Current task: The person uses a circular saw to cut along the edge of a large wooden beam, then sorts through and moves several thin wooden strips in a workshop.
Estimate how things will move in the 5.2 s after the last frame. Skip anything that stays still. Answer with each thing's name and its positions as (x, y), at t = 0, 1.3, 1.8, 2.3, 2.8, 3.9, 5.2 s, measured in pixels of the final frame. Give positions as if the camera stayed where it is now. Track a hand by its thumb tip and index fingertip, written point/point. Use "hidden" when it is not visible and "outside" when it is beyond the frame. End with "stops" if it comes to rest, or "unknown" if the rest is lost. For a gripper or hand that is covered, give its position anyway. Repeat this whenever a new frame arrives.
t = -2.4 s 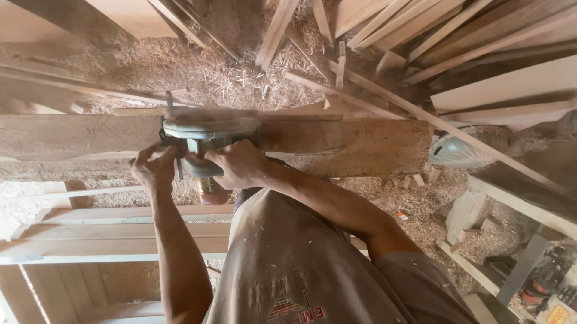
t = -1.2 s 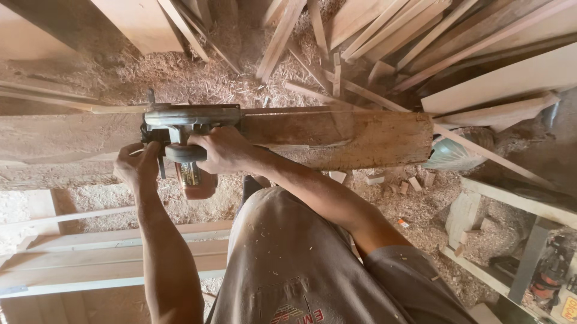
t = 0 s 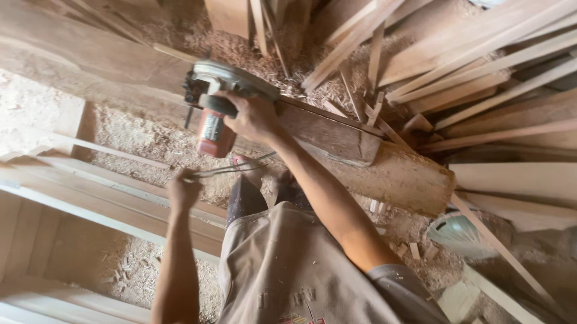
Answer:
circular saw with red motor: (225, 103) (151, 84) (148, 80) (144, 81) (126, 77) (115, 73) (110, 69)
left hand: (200, 175)/(200, 170) (135, 81)/(108, 69) (135, 81)/(98, 67) (124, 80)/(116, 70) (108, 77)/(93, 69) (88, 70)/(85, 64) (85, 65)/(69, 67)
right hand: (228, 113)/(214, 95) (164, 104)/(167, 98) (161, 98)/(164, 95) (148, 94)/(150, 90) (125, 89)/(127, 85) (121, 89)/(123, 87) (110, 85)/(107, 78)

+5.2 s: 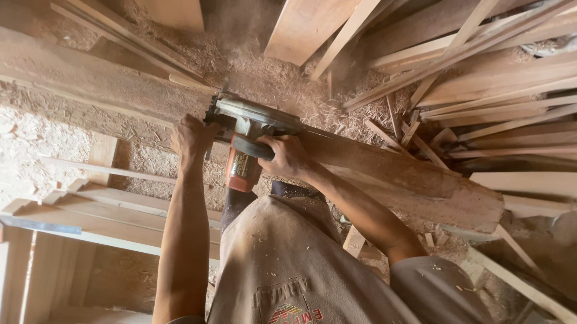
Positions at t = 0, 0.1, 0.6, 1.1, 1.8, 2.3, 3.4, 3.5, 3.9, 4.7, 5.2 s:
circular saw with red motor: (250, 135) (249, 133) (238, 133) (234, 132) (231, 133) (225, 133) (203, 130) (204, 132) (210, 136) (200, 137) (192, 135)
left hand: (218, 129)/(200, 130) (218, 129)/(182, 115) (202, 122)/(197, 135) (201, 122)/(188, 130) (196, 121)/(189, 132) (186, 119)/(182, 135) (164, 120)/(152, 120) (164, 123)/(152, 121) (173, 130)/(148, 126) (161, 127)/(121, 117) (153, 127)/(129, 117)
right hand: (262, 154)/(260, 148) (261, 154)/(258, 147) (247, 156)/(244, 146) (243, 156)/(241, 146) (240, 155)/(236, 145) (235, 153)/(232, 144) (211, 152)/(207, 144) (212, 152)/(209, 145) (221, 156)/(218, 150) (206, 157)/(204, 150) (195, 158)/(193, 148)

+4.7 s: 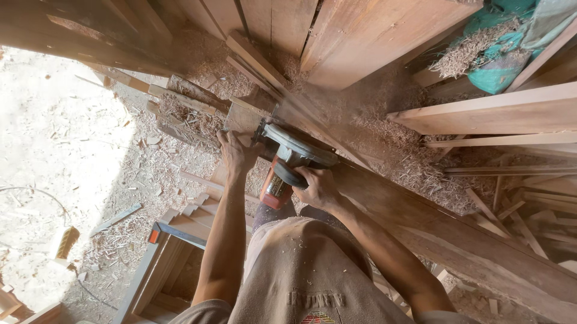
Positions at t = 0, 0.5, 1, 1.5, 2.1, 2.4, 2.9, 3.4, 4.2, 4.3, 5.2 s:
circular saw with red motor: (292, 162) (286, 159) (277, 157) (272, 153) (264, 158) (336, 192) (450, 271) outside outside outside outside
long rough wooden plank: (388, 202) (388, 202) (388, 202) (388, 202) (388, 202) (388, 202) (388, 202) (388, 202) (388, 202) (388, 202) (463, 216)
left hand: (262, 147)/(236, 133) (256, 145)/(241, 134) (247, 138)/(237, 137) (238, 138)/(234, 137) (229, 139)/(216, 146) (318, 193)/(301, 149) (429, 301)/(471, 299) outside (538, 287)/(555, 272) (516, 254)/(521, 225) (478, 258)/(491, 217)
right hand: (295, 181)/(294, 174) (286, 180)/(287, 171) (278, 180)/(278, 171) (271, 182)/(270, 164) (274, 185)/(276, 174) (332, 222)/(331, 210) (409, 312)/(412, 298) outside outside outside outside

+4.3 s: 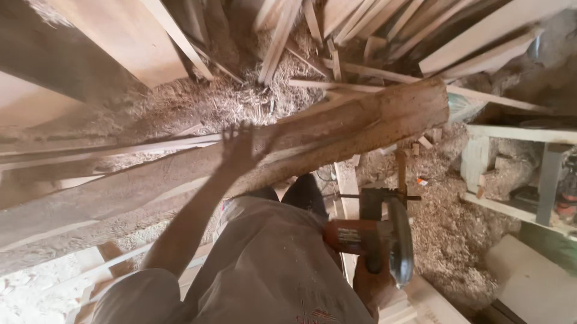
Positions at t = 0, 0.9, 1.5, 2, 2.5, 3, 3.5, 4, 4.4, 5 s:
circular saw with red motor: (374, 234) (450, 135) (432, 125) (357, 133) (347, 138) (344, 139) (338, 139) (320, 143) (314, 145) (303, 145)
long rough wooden plank: (167, 176) (154, 187) (151, 176) (157, 172) stops
left hand: (269, 159)/(257, 131) (262, 181)/(241, 141) (239, 175)/(222, 135) (283, 165)/(245, 152) (314, 144)/(271, 154) (309, 150)/(268, 155) (302, 153)/(280, 149) (287, 152)/(274, 148) (283, 158)/(245, 158) (272, 155)/(240, 153)
right hand: (363, 259)/(384, 249) (428, 149)/(422, 131) (453, 149)/(448, 128) (380, 143)/(366, 135) (372, 153)/(355, 141) (370, 154)/(359, 144) (362, 153)/(354, 145) (345, 153)/(340, 150) (337, 155)/(331, 153) (328, 156)/(320, 150)

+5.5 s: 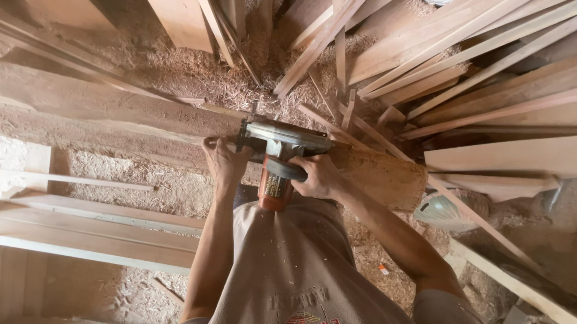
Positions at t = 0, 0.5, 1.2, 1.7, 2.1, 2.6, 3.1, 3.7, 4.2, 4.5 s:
circular saw with red motor: (281, 155) (276, 150) (270, 150) (249, 148) (244, 150) (237, 149) (231, 141) (204, 141) (201, 144) (189, 145)
left hand: (246, 151)/(237, 140) (243, 141)/(206, 126) (236, 144)/(228, 137) (216, 143)/(194, 130) (211, 141)/(203, 138) (204, 140)/(192, 138) (199, 139)/(188, 136) (176, 132)/(168, 125) (165, 133)/(135, 130) (152, 132)/(139, 131)
right hand: (294, 175)/(291, 168) (288, 173)/(284, 163) (280, 172)/(277, 163) (261, 170)/(258, 163) (254, 171)/(250, 160) (248, 172)/(244, 161) (244, 165)/(238, 155) (214, 164)/(206, 153) (207, 167)/(201, 155) (195, 167)/(191, 155)

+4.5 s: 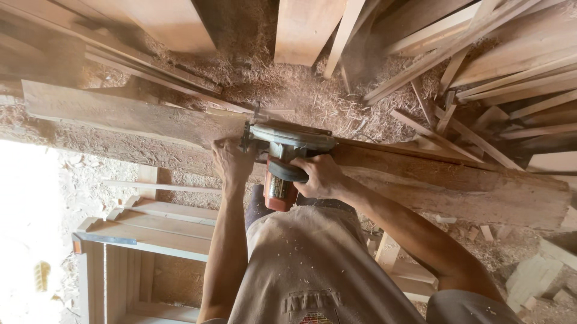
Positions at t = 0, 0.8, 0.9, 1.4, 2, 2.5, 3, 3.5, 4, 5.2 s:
circular saw with red motor: (287, 157) (264, 155) (263, 154) (247, 154) (222, 146) (204, 147) (197, 143) (193, 141) (202, 138) (198, 146)
left hand: (254, 145)/(241, 144) (241, 144)/(223, 146) (236, 145)/(222, 150) (213, 138)/(209, 149) (196, 139)/(178, 140) (170, 136)/(173, 140) (163, 138)/(150, 134) (161, 132)/(165, 134) (180, 134)/(132, 128) (169, 142)/(143, 141)
right hand: (296, 178)/(291, 167) (273, 179)/(269, 167) (271, 178)/(267, 166) (252, 176)/(248, 166) (227, 171)/(224, 160) (212, 170)/(207, 161) (200, 166)/(198, 158) (190, 160)/(179, 144) (209, 161)/(205, 154) (197, 165)/(198, 160)

